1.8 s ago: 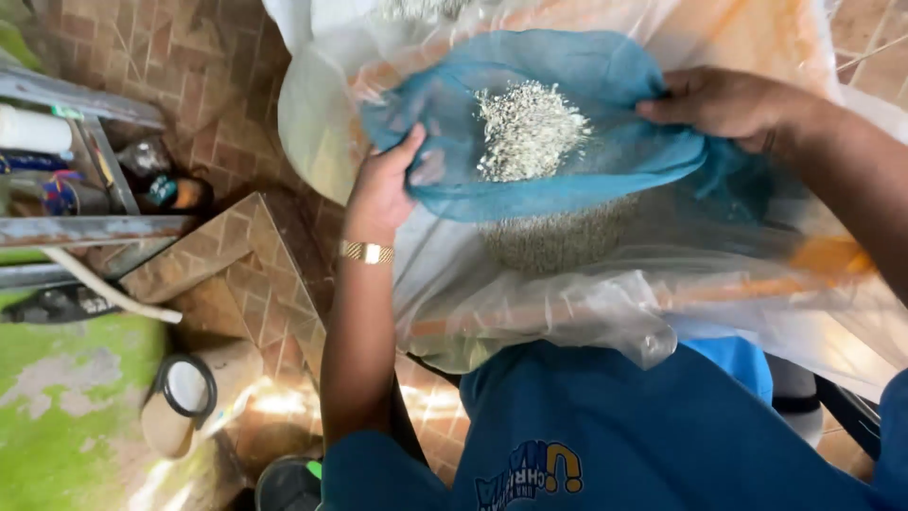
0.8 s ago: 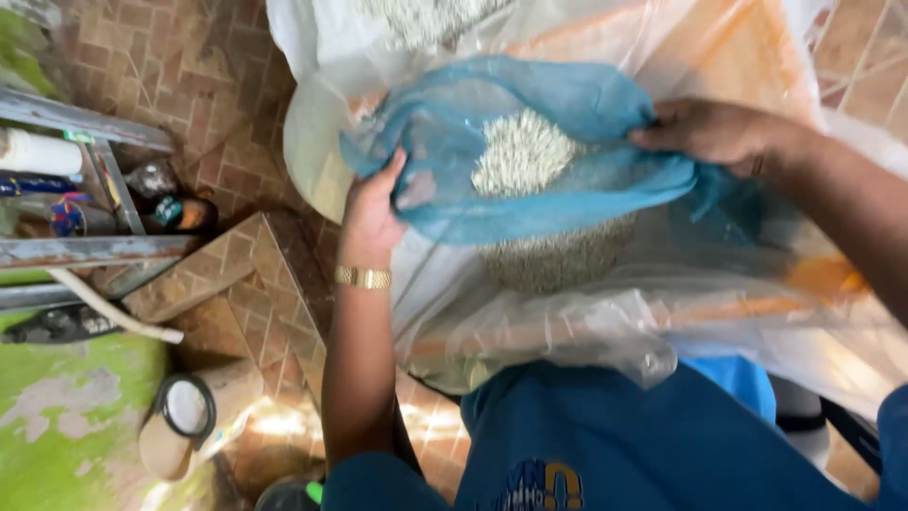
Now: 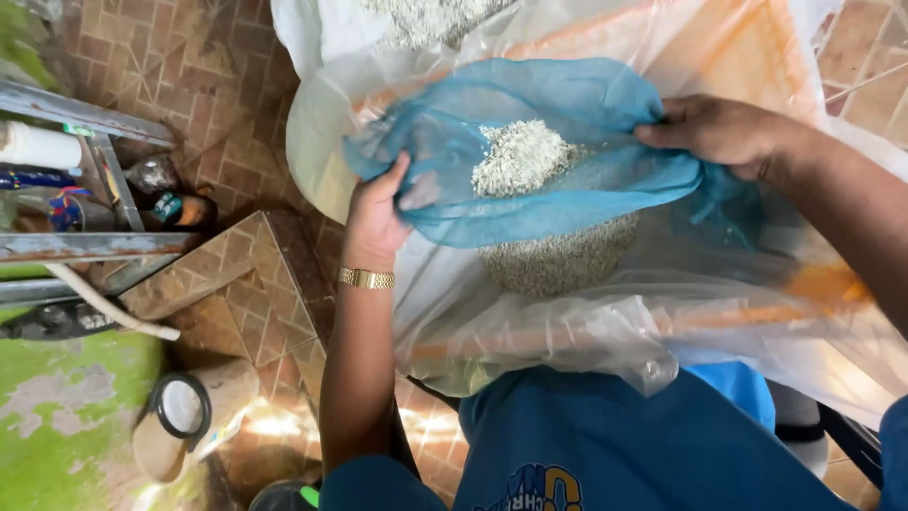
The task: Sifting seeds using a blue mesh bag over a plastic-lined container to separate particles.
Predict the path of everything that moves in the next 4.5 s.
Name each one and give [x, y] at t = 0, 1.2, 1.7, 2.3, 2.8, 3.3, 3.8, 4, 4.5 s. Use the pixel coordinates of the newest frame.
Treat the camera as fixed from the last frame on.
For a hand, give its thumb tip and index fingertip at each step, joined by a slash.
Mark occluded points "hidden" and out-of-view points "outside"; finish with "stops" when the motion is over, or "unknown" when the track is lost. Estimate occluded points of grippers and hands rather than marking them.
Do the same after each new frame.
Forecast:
left hand: [407, 158]/[424, 143] [423, 156]/[429, 152] [424, 161]/[433, 143] [420, 151]/[424, 136] [422, 159]/[430, 126] [414, 158]/[426, 129] [402, 150]/[423, 138] [404, 146]/[426, 122] [391, 140]/[419, 107]

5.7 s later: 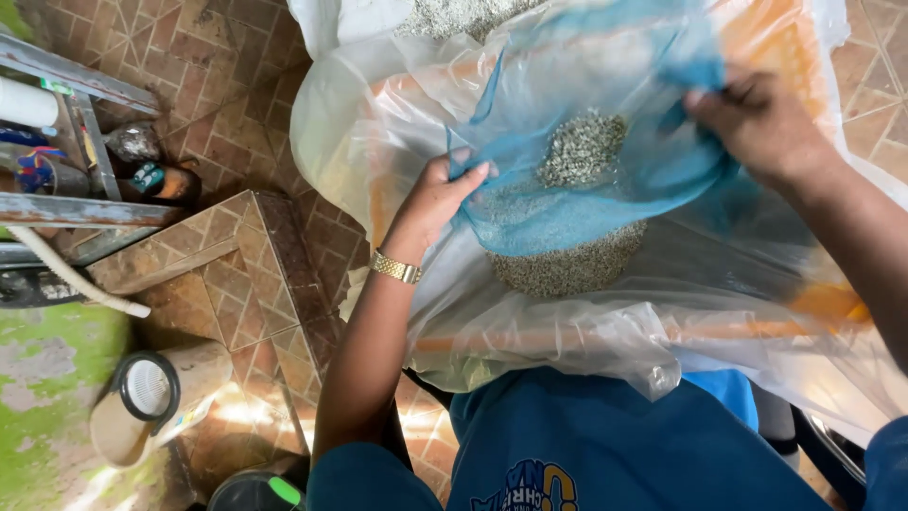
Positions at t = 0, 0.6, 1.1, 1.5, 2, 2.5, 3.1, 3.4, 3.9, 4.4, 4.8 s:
blue mesh bag: [589, 142] [589, 155] [590, 160] [591, 152] [595, 157] [596, 159] [600, 162] stops
heap of pale seeds: [583, 149] [561, 162] [567, 169] [563, 174] [575, 170] [570, 173] [576, 170] [569, 180] stops
left hand: [487, 167]/[492, 167] [485, 177]/[492, 175] [512, 174]/[506, 165] [512, 176]/[510, 166] [500, 174]/[496, 158] [500, 184]/[494, 167] [511, 190]/[506, 172] stops
right hand: [684, 98]/[664, 92] [675, 127]/[702, 129] [612, 270]/[594, 263] [561, 173]/[540, 160] [594, 155]/[583, 142] [582, 160]/[587, 148] [567, 203]/[573, 196] [572, 184]/[588, 185] [595, 188]/[612, 170] [593, 157]/[597, 161] [587, 166]/[595, 165]

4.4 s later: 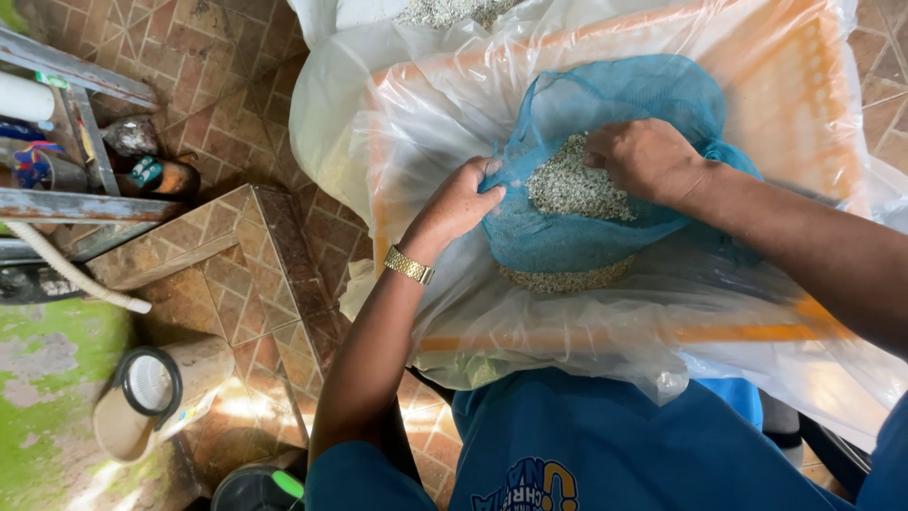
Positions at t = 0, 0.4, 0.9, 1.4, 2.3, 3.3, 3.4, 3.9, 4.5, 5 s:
right hand: [595, 152]/[599, 156] [589, 161]/[597, 161] [592, 188]/[595, 186] [586, 151]/[592, 150] [569, 162]/[608, 165] [569, 207]/[552, 199] [590, 176]/[582, 167] [573, 165]/[587, 168] [585, 152]/[596, 149] [584, 196]/[605, 201]

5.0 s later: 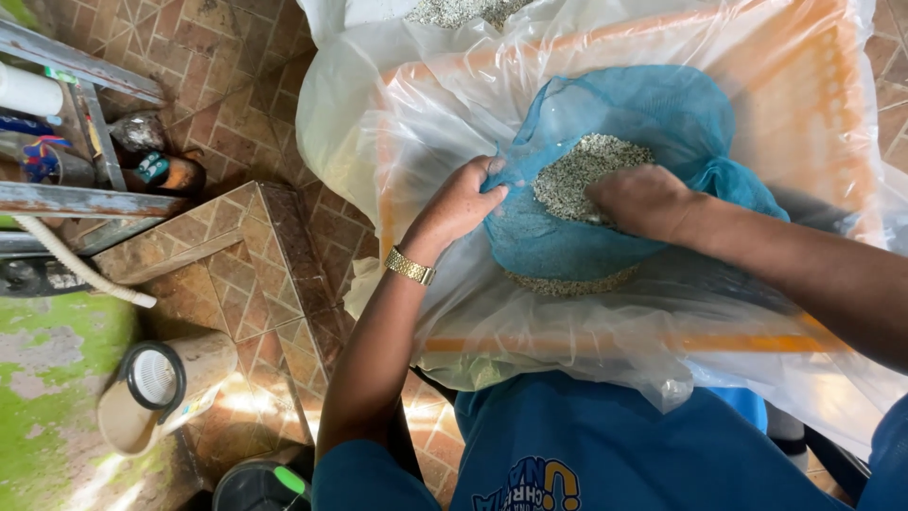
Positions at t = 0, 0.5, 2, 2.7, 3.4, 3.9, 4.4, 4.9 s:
left hand: [512, 185]/[512, 173] [516, 186]/[514, 170] [511, 183]/[512, 149] [504, 185]/[504, 160] stops
right hand: [594, 199]/[614, 205] [605, 168]/[612, 168] [589, 179]/[590, 172] [618, 210]/[621, 176] [588, 160]/[610, 155] [580, 251]/[587, 208] [598, 259]/[585, 208] [620, 196]/[618, 159]

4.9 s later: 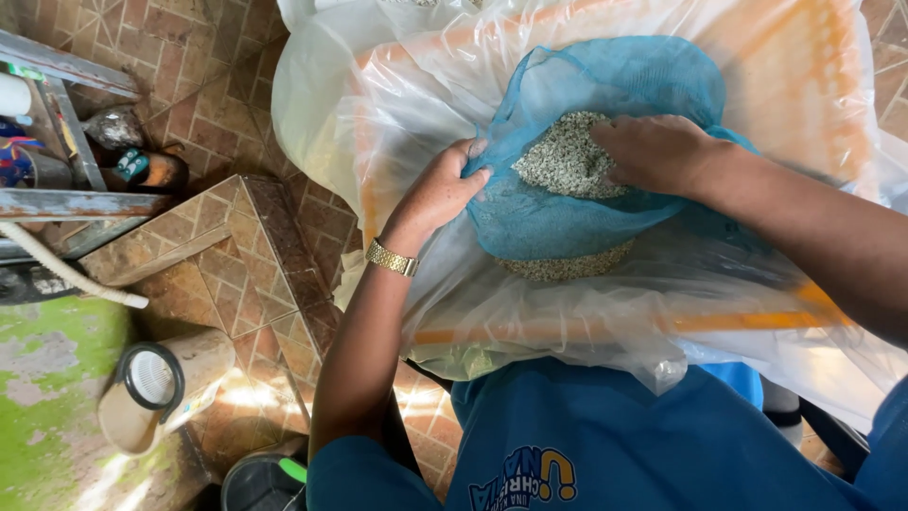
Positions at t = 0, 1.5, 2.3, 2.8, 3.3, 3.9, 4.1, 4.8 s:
right hand: [609, 174]/[606, 136] [574, 138]/[574, 140] [581, 167]/[584, 139] [583, 145]/[590, 143] [580, 151]/[593, 143] [595, 149]/[597, 148] [606, 141]/[601, 139] [588, 171]/[606, 161]

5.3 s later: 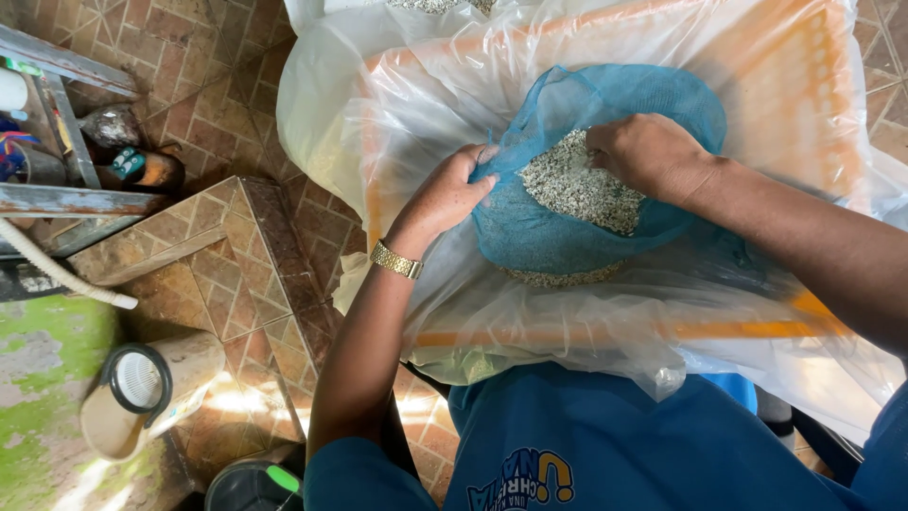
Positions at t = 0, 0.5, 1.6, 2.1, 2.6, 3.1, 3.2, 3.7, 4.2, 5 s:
left hand: [494, 176]/[501, 153] [495, 176]/[501, 153] [497, 177]/[501, 150] [496, 177]/[501, 153] [496, 177]/[501, 151] [496, 176]/[501, 151] [496, 179]/[501, 152] [492, 178]/[500, 153] [494, 178]/[494, 152] [485, 160]/[479, 149]
right hand: [593, 156]/[589, 145] [573, 187]/[592, 147] [583, 155]/[592, 150] [566, 192]/[564, 181] [589, 156]/[592, 151] [588, 160]/[596, 161] [573, 180]/[567, 186] [586, 184]/[609, 184] [590, 146]/[586, 151] [593, 193]/[611, 171]

